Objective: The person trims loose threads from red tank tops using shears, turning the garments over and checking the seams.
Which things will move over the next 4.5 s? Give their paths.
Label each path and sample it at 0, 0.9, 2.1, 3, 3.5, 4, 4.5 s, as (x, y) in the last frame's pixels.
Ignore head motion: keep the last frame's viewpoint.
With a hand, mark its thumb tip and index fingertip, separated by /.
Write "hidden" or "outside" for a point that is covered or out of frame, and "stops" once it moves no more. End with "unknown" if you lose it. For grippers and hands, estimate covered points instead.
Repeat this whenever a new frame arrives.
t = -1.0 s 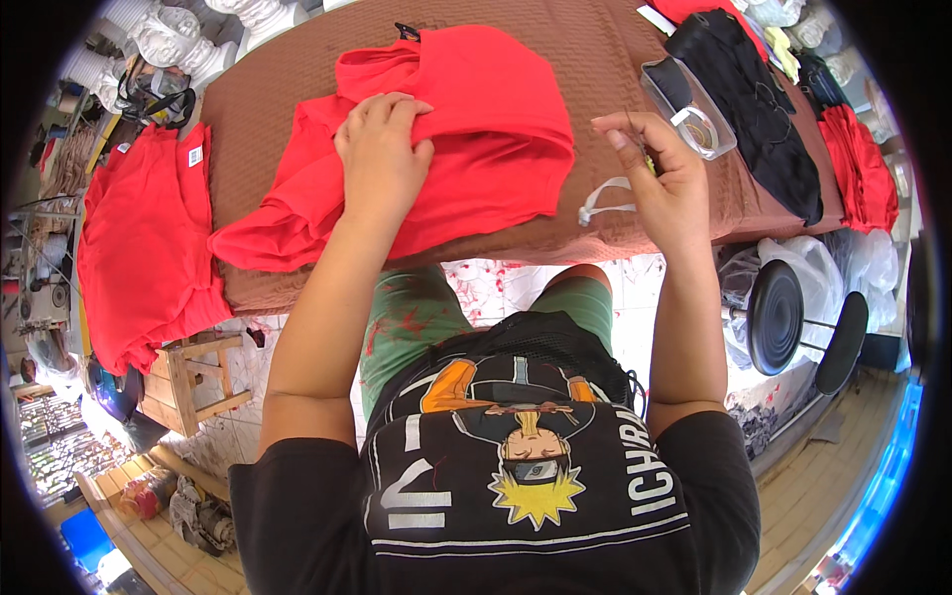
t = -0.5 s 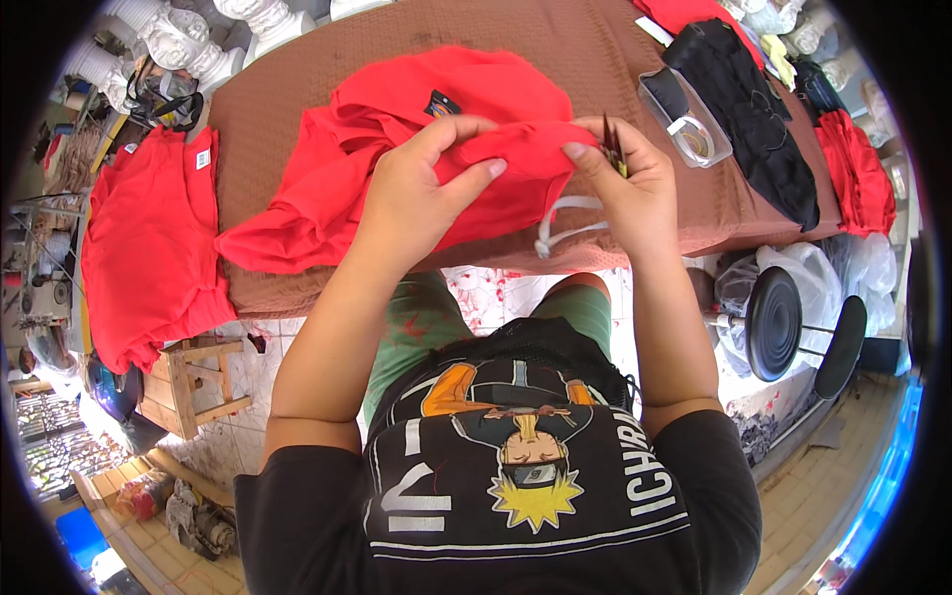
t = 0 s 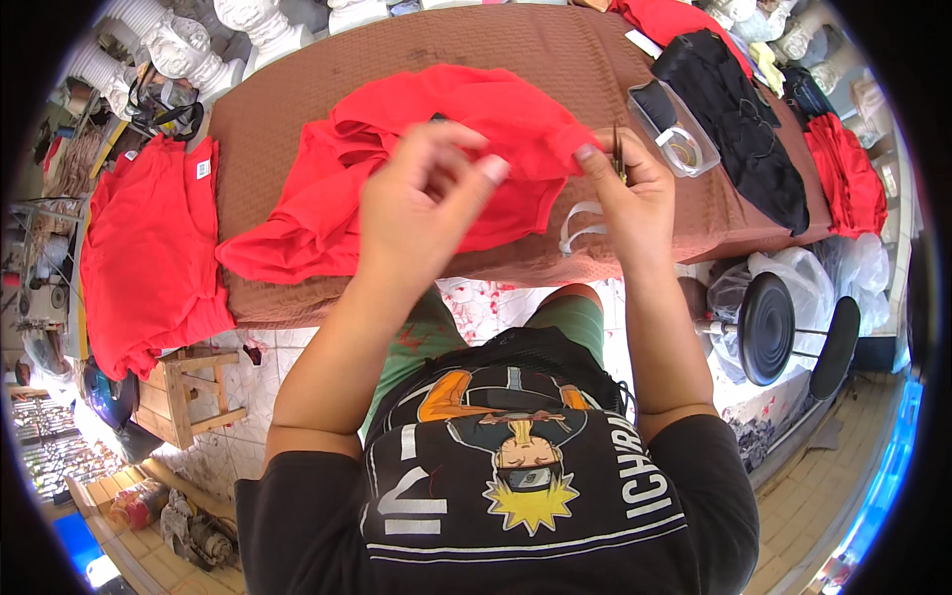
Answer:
red tank top: (409, 156) (422, 169) (403, 178) stops
thread snips with white strap: (619, 159) (661, 134) (573, 184) (568, 210) (555, 210) (563, 205) (569, 218)
left hand: (498, 180)/(478, 151) (377, 68)/(376, 56) (518, 230)/(505, 190) (500, 206)/(504, 196) (502, 208)/(508, 203) (506, 214)/(510, 205) (497, 216)/(487, 202)
right hand: (569, 154)/(569, 150) (620, 121)/(611, 120) (541, 168)/(542, 192) (552, 223)/(549, 193) (550, 222)/(539, 193) (558, 212)/(552, 190) (552, 229)/(552, 199)

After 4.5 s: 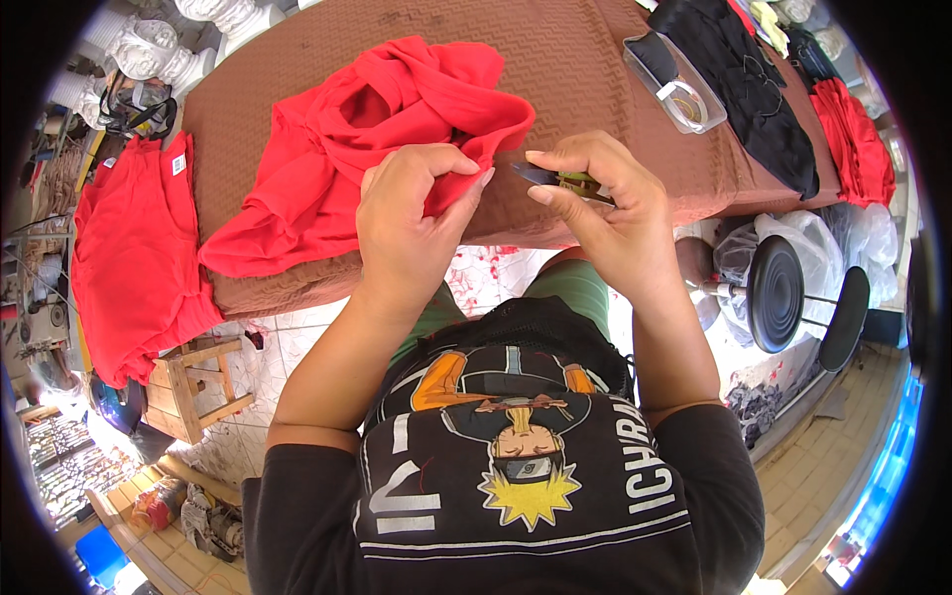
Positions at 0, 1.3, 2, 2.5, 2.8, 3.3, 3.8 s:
red tank top: (364, 144) (375, 139) (418, 119) (447, 137) (457, 134) (423, 101) (424, 152)
thread snips with white strap: (562, 180) (606, 144) (670, 37) (699, 158) (698, 134) (712, 58) (603, 91)
left hand: (480, 182)/(467, 166) (455, 162)/(438, 147) (564, 326)/(610, 252) (497, 244)/(502, 200) (389, 136)/(401, 104) outside (447, 128)/(450, 94)
right hand: (544, 194)/(541, 159) (574, 152)/(591, 122) (666, 39)/(668, 25) (670, 169)/(681, 172) (669, 132)/(666, 131) (679, 34)/(670, 26) (556, 87)/(540, 64)

